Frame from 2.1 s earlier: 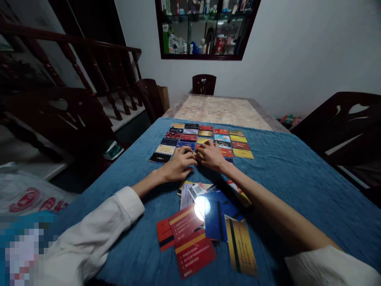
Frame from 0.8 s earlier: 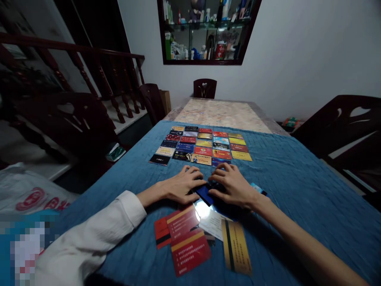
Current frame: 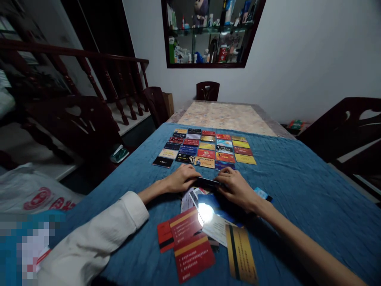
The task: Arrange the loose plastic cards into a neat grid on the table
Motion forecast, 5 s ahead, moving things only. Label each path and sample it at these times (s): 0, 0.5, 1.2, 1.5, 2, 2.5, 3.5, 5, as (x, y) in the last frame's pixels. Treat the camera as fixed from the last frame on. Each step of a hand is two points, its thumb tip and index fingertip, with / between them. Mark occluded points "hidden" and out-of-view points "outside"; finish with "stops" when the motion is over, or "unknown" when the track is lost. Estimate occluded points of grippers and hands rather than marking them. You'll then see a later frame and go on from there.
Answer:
blue plastic card: (207, 183) (206, 178) (216, 172) (203, 170) (198, 172) (197, 174) (196, 170) (186, 150)
left hand: (195, 180)/(202, 180) (193, 177)/(203, 174) (196, 175)/(202, 173) (194, 171)/(196, 169) (189, 176)/(194, 168) (188, 179)/(194, 169) (188, 177)/(192, 164) (181, 152)/(184, 148)
right hand: (217, 185)/(212, 185) (219, 184)/(215, 184) (218, 168)/(214, 167) (206, 170)/(201, 168) (207, 176)/(202, 170) (209, 182)/(203, 169) (205, 177)/(203, 164) (192, 154)/(195, 149)

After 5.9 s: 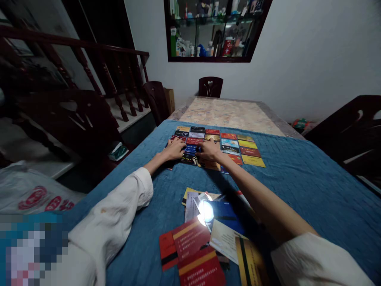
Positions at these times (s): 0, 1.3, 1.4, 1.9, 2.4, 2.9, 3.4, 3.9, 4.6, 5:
gold plastic card: (252, 265) (252, 265) (252, 265) (245, 254) (237, 215) (229, 199) (227, 196) (231, 194) (227, 184) (228, 185)
left hand: (184, 152)/(186, 150) (227, 204)/(235, 200) (236, 224)/(248, 220) (237, 258)/(262, 259) (226, 220)/(245, 223) (219, 204)/(232, 202) (224, 205)/(227, 200) (228, 200)/(227, 202) (211, 182)/(224, 180) (217, 184)/(226, 180)
right hand: (196, 154)/(197, 149) (229, 174)/(224, 170) (232, 176)/(228, 172) (243, 185)/(238, 178) (243, 187)/(239, 182) (237, 204)/(233, 194) (236, 216)/(234, 201) (243, 205)/(232, 198) (244, 193)/(234, 186) (243, 191)/(233, 178)

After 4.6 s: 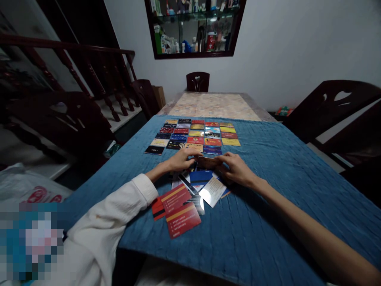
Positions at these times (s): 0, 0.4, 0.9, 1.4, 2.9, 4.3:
gold plastic card: (208, 162) (209, 163) (207, 160) (206, 159) (199, 130) (198, 126)
left hand: (193, 160)/(203, 158) (198, 161)/(205, 157) (197, 158)/(201, 156) (196, 157)/(201, 154) (194, 134)/(197, 130) (194, 128)/(193, 130)
right hand: (219, 166)/(212, 162) (219, 165)/(211, 156) (218, 165)/(212, 153) (216, 164)/(211, 153) (206, 135)/(204, 128) (203, 129)/(203, 129)

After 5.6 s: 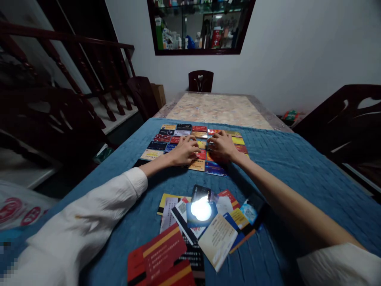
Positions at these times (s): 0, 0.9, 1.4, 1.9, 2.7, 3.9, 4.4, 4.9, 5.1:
blue plastic card: (202, 214) (201, 215) (197, 198) (196, 199) (194, 194) (193, 182) (192, 181) (188, 176) (183, 171)
left hand: (197, 157)/(200, 155) (198, 223)/(205, 209) (194, 204)/(193, 196) (192, 211)/(191, 199) (183, 185)/(186, 191) (180, 183)/(193, 172) (182, 185)/(193, 169) (180, 183)/(188, 166) (177, 176)/(183, 161)
right hand: (210, 146)/(207, 143) (207, 184)/(202, 180) (202, 205)/(197, 192) (205, 208)/(198, 192) (204, 189)/(199, 189) (208, 184)/(198, 172) (208, 185)/(198, 169) (202, 182)/(196, 166) (198, 176)/(192, 162)

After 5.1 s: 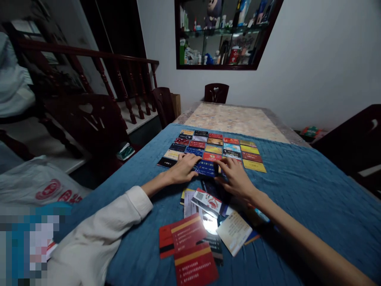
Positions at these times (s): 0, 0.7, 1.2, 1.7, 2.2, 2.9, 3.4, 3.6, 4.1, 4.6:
blue plastic card: (206, 168) (194, 152) stops
left hand: (197, 173)/(203, 161) (187, 156)/(190, 148) (187, 154)/(190, 148) (187, 153)/(190, 150) (187, 153)/(190, 150) (191, 160)/(195, 157) (197, 181)/(203, 176) (199, 190)/(204, 185) (198, 203)/(204, 197) (197, 206)/(203, 199)
right hand: (216, 176)/(212, 162) (202, 158)/(201, 150) (201, 156)/(201, 151) (200, 156)/(201, 152) (200, 157)/(200, 153) (207, 160)/(207, 155) (215, 174)/(213, 169) (217, 183)/(214, 176) (211, 210)/(210, 196) (213, 213)/(211, 202)

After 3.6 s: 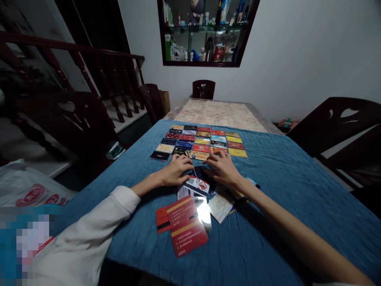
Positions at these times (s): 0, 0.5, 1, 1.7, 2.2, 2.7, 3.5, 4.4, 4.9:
red heart card with white back: (198, 185) (196, 185) (197, 186) (199, 174) (199, 171) (199, 170) (198, 169) (223, 162) (238, 156)
left hand: (190, 177)/(194, 173) (189, 188)/(195, 183) (189, 191)/(194, 184) (190, 171)/(192, 174) (187, 173)/(196, 163) (187, 171)/(194, 166) (190, 176)/(197, 163) (214, 168)/(219, 157) (232, 161)/(231, 155)
right hand: (205, 170)/(202, 164) (201, 192)/(200, 181) (203, 195)/(201, 186) (208, 174)/(203, 173) (209, 174)/(202, 165) (208, 177)/(202, 165) (209, 175)/(204, 163) (231, 169)/(228, 156) (247, 164)/(241, 153)

